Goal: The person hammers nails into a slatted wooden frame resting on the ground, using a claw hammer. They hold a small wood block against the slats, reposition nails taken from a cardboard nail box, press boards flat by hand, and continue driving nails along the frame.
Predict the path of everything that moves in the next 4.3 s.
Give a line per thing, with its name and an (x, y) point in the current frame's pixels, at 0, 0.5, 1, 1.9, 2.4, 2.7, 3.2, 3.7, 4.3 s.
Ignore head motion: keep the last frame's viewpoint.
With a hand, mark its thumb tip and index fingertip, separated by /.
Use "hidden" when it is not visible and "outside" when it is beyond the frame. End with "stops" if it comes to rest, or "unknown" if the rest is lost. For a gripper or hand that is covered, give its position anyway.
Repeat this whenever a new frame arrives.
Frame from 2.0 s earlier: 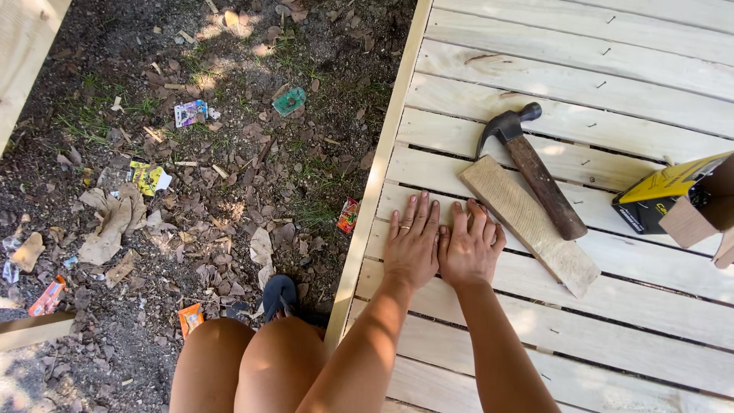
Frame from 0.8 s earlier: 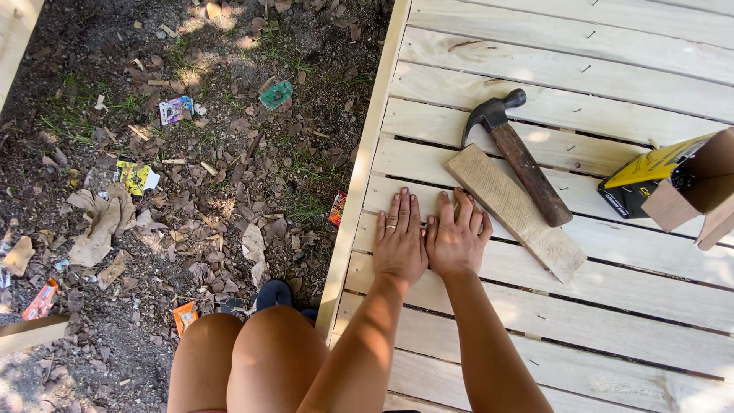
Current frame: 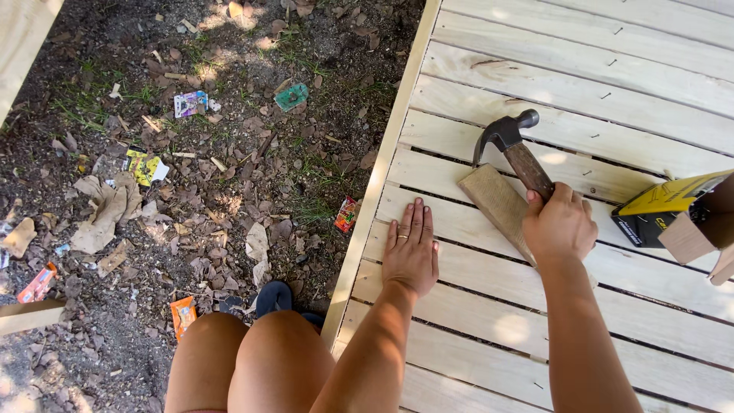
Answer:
claw hammer with wooden handle: (531, 172) (438, 273) (440, 269) (428, 261) (450, 264) (416, 240) (409, 240) (411, 237) (427, 221)
left hand: (433, 245)/(424, 209) (444, 238)/(429, 202) (437, 239)/(426, 203) (435, 238)/(426, 202) (439, 243)/(433, 212) (401, 244)/(401, 234) (367, 196)/(361, 192) (338, 194)/(335, 184) (341, 188)/(331, 180)
right hand: (530, 192)/(550, 193) (445, 291)/(454, 289) (444, 285)/(454, 289) (438, 284)/(456, 294) (448, 280)/(441, 296) (417, 257)/(427, 271) (409, 253)/(420, 268) (410, 256)/(425, 268) (428, 243)/(441, 260)

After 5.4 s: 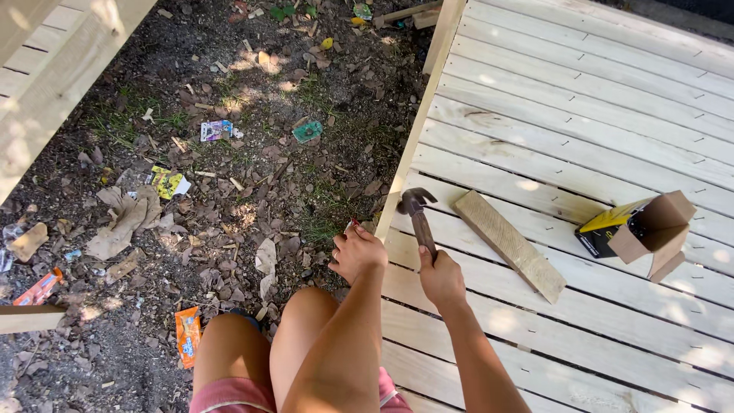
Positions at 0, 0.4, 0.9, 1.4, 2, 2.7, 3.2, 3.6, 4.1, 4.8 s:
claw hammer with wooden handle: (422, 229) (448, 193) (456, 171) (422, 197) (423, 290) (431, 298) (431, 298) (446, 292) (465, 300) (445, 340)
small flat wood block: (509, 245) (509, 245) (509, 245) (509, 245) (509, 245) (496, 230) (500, 200) (502, 209) stops
left hand: (361, 230)/(353, 232) (363, 227)/(353, 225) (363, 232)/(354, 229) (357, 229)/(351, 232) (331, 221)/(327, 225) (338, 226)/(333, 231) (344, 232)/(339, 236) (358, 231)/(350, 233) (397, 179)/(389, 178) (391, 204)/(390, 212)
right hand: (421, 245)/(427, 267) (433, 216)/(439, 231) (449, 187)/(449, 209) (416, 213)/(426, 227) (439, 296)/(448, 295) (482, 258)/(528, 241) (483, 236)/(515, 225) (437, 259)/(461, 253) (457, 267)/(469, 281) (425, 340)/(455, 329)

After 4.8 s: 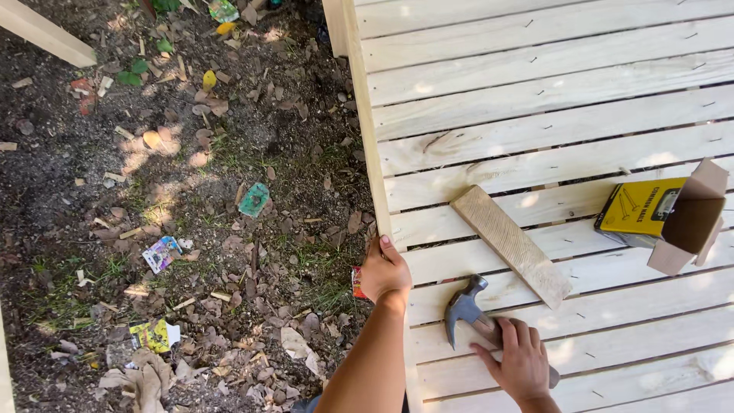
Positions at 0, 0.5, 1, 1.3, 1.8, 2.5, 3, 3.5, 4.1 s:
claw hammer with wooden handle: (495, 333) (461, 286) (447, 231) (436, 216) (419, 195) (432, 193) (453, 152) stops
left hand: (384, 236)/(386, 236) (372, 251)/(386, 257) (376, 251)/(383, 254) (388, 248)/(387, 252) (387, 260)/(386, 260) (383, 264)/(384, 263) (388, 274)/(385, 269) (386, 276)/(381, 267) (367, 267)/(368, 270)
right hand: (477, 342)/(500, 319) (450, 289)/(447, 284) (439, 242)/(442, 238) (436, 224)/(446, 233) (416, 201)/(427, 215) (429, 187)/(429, 208) (387, 225)/(391, 217) (403, 230)/(404, 228) (459, 252)/(498, 218)

